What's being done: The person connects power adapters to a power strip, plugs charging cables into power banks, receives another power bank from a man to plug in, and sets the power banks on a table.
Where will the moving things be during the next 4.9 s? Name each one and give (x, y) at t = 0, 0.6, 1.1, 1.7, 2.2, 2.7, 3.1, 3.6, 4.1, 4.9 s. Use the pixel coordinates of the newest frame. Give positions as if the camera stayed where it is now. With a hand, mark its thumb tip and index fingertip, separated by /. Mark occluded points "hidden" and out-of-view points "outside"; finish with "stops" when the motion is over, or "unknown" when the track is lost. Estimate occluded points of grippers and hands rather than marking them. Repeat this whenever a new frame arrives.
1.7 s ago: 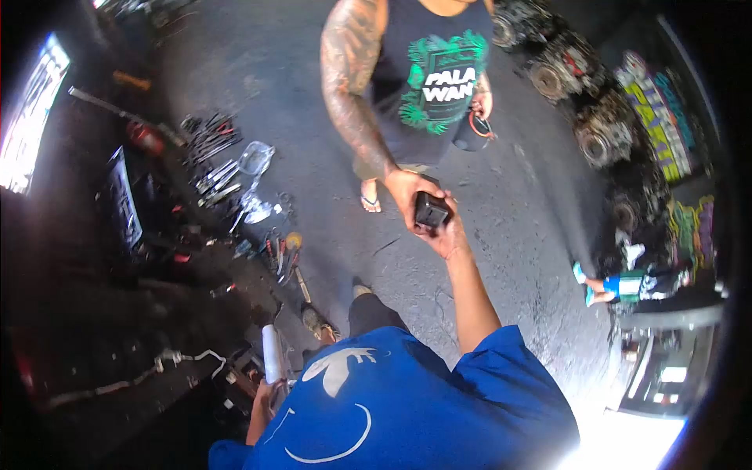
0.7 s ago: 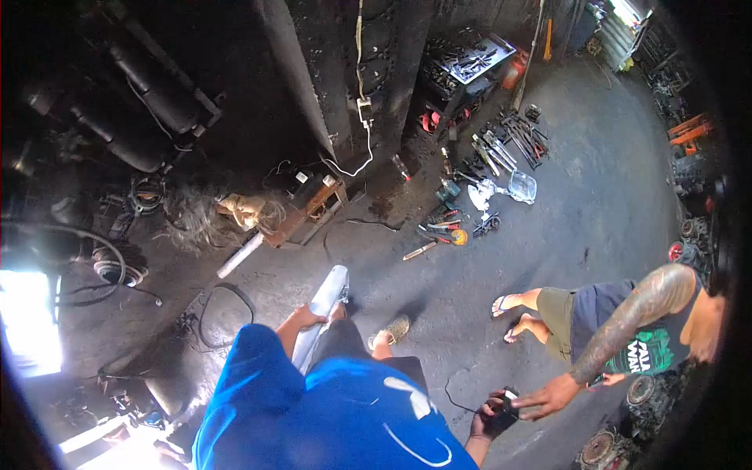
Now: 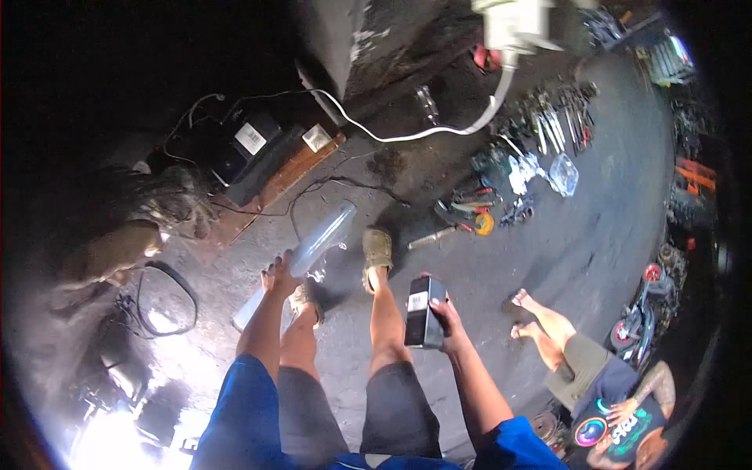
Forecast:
black power bank with white label: (425, 313) (371, 231) (408, 224) (409, 266) (416, 265) hidden hidden hidden hidden (432, 301)
roll of clear plastic wrap: (294, 264) (308, 232) stops
black charging cable: hidden hidden hidden (339, 249) (344, 268) (358, 258) (387, 157) (412, 112) (417, 128) (437, 165)
white power strip with adapters: (513, 21) (513, 21) (513, 21) (513, 21) (513, 21) (513, 21) (513, 21) outside (522, 13) (525, 28)
left hand: (305, 283)/(289, 253) (307, 249)/(295, 226) (338, 245)/(340, 247) (346, 235)/(349, 235) (347, 245)/(352, 241) (372, 243)/(377, 243) (437, 162)/(447, 152) (494, 74)/(465, 55) (461, 74)/(429, 56) (330, 204)/(328, 195)
right hand: (434, 303)/(425, 280) (366, 222)/(359, 217) (405, 214)/(416, 197) (409, 262)/(409, 262) (417, 260)/(419, 258) (421, 256)/(431, 252) (520, 141)/(535, 122) (510, 32)/outside (468, 62)/(548, 21) (485, 106)/(516, 18)

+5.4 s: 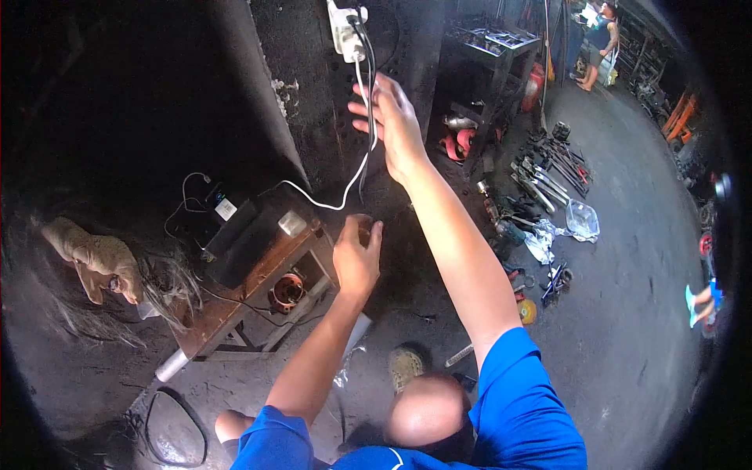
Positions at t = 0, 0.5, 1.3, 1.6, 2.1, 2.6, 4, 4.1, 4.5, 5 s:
black power bank with white label: (464, 383) (464, 380) (463, 378) (422, 343) (318, 303) (307, 315) (284, 250) (275, 242) (267, 244) (259, 238)
black power bank with green display: (216, 196) (216, 196) (216, 196) (216, 196) (216, 196) (216, 196) (216, 196) (216, 196) (208, 199) (204, 271)
black charging cable: (370, 147) (392, 164) (490, 236) (343, 340) (500, 179) (418, 205) (361, 200) (358, 196) (349, 186) (343, 183)
left hand: (379, 226)/(367, 220) (342, 311)/(335, 308) (455, 392)/(467, 371) (431, 369)/(421, 336) (348, 327)/(326, 288) (333, 340)/(318, 294) (211, 237)/(192, 221) (202, 214)/(186, 202) (220, 196)/(202, 180) (192, 262)/(169, 239)
right hand: (379, 83)/(371, 79) (371, 197)/(364, 187) (495, 251)/(498, 242) (434, 314)/(432, 308) (353, 295)/(352, 285) (330, 304)/(331, 293) (286, 283)/(287, 238) (275, 272)/(284, 224) (262, 265)/(276, 221) (265, 263)/(276, 225)

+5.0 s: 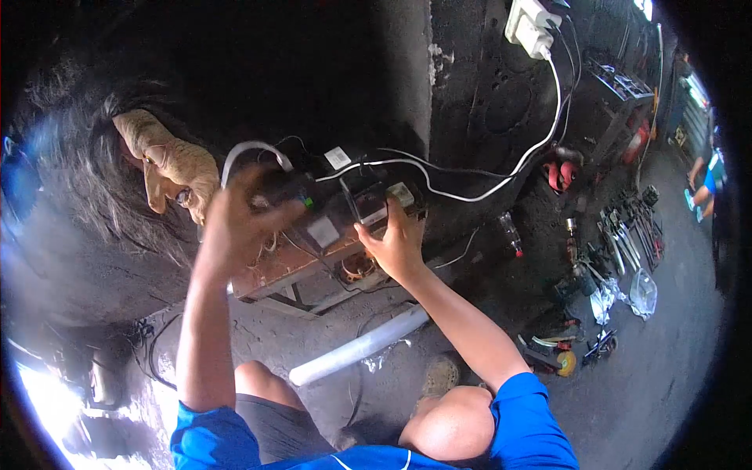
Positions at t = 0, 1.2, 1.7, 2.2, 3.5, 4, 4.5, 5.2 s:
black power bank with white label: (365, 200) (358, 195) (350, 196) stops
black power bank with green display: (303, 214) (327, 212) (319, 213) stops
black charging cable: (488, 174) (459, 144) stops
left hand: (296, 199)/(273, 167) (328, 245)/(301, 215) (316, 241)/(298, 215) (385, 399)/(387, 391) (366, 365)/(365, 339) (362, 362)/(356, 336) stops
right hand: (361, 228)/(388, 192) (344, 242)/(388, 190) (351, 248)/(383, 202) (422, 399)/(430, 399) (413, 416)/(427, 416) (435, 389)/(443, 387) (438, 400)/(440, 387) (439, 400)/(442, 386)

